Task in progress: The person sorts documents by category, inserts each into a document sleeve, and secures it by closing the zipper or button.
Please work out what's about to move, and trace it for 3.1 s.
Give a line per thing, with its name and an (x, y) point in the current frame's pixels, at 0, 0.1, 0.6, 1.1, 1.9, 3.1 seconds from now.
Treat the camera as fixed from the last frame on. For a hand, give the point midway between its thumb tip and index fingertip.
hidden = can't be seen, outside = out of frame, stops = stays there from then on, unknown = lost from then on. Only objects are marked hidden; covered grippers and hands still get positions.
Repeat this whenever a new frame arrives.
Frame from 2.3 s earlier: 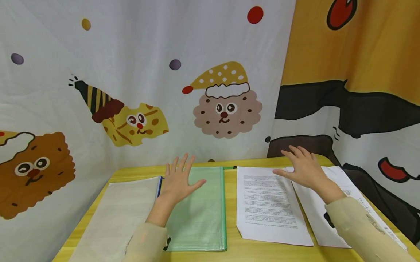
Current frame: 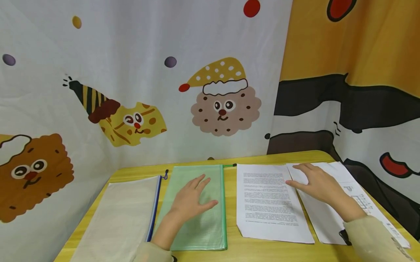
green translucent zip document sleeve: (196, 208) (196, 208) (196, 208) (196, 208) (190, 204) (189, 203)
left hand: (215, 190) (216, 192) (227, 199) (231, 205) (221, 217) (219, 218)
right hand: (292, 175) (293, 175) (294, 177) (295, 178) (299, 179) (329, 181)

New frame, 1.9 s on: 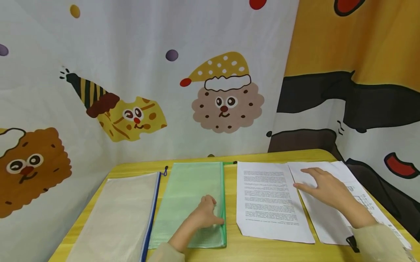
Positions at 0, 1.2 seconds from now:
right hand: (301, 179) (331, 181)

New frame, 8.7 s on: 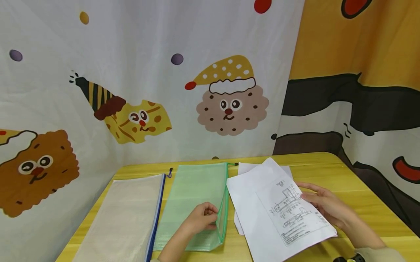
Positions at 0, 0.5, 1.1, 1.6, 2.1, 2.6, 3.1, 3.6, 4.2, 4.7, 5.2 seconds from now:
white sheet with technical drawing: (277, 210) (270, 212) (269, 202) (261, 199) (258, 198) (257, 198) (254, 205) (255, 200) (253, 198) (252, 202) (251, 203)
right hand: (301, 191) (291, 201) (292, 192) (285, 191) (281, 189) (279, 189) (273, 199) (273, 196) (268, 192) (266, 205) (264, 210)

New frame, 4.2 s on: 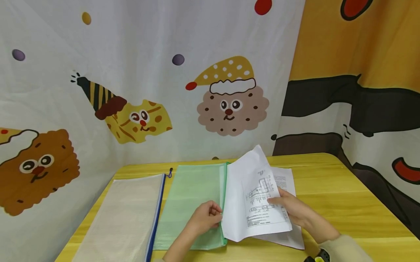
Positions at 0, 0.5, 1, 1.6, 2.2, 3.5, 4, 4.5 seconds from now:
white sheet with technical drawing: (253, 198) (252, 202) (251, 203) (246, 195) (239, 192) (233, 193) (230, 194) (225, 194)
right hand: (268, 192) (265, 205) (264, 210) (260, 208) (257, 202) (246, 202) (239, 203) (234, 203)

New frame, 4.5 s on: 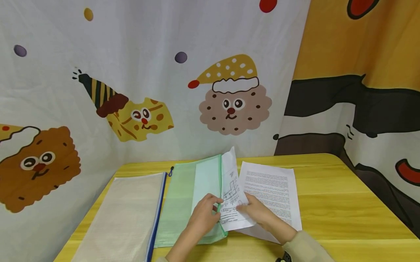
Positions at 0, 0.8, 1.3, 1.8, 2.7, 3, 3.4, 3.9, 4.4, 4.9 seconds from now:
white sheet with technical drawing: (227, 194) (226, 194) (215, 193) (209, 193) (202, 196) stops
right hand: (236, 203) (244, 186) (235, 189) (230, 191) (225, 196) (223, 200) (224, 200) (229, 195) (233, 178) (236, 157)

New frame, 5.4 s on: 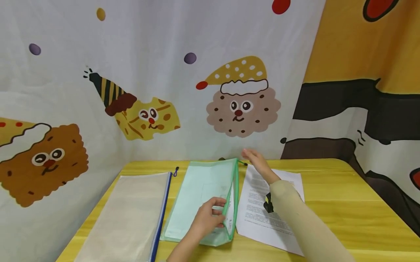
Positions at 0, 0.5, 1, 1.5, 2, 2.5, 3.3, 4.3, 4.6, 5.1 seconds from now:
left hand: (228, 211) (228, 212) (228, 213) (229, 216) (237, 214) (240, 190) (238, 180) (238, 174) (239, 176) (238, 178)
right hand: (245, 151) (241, 152) (236, 161) (237, 161) (237, 162) (236, 162) (235, 162) stops

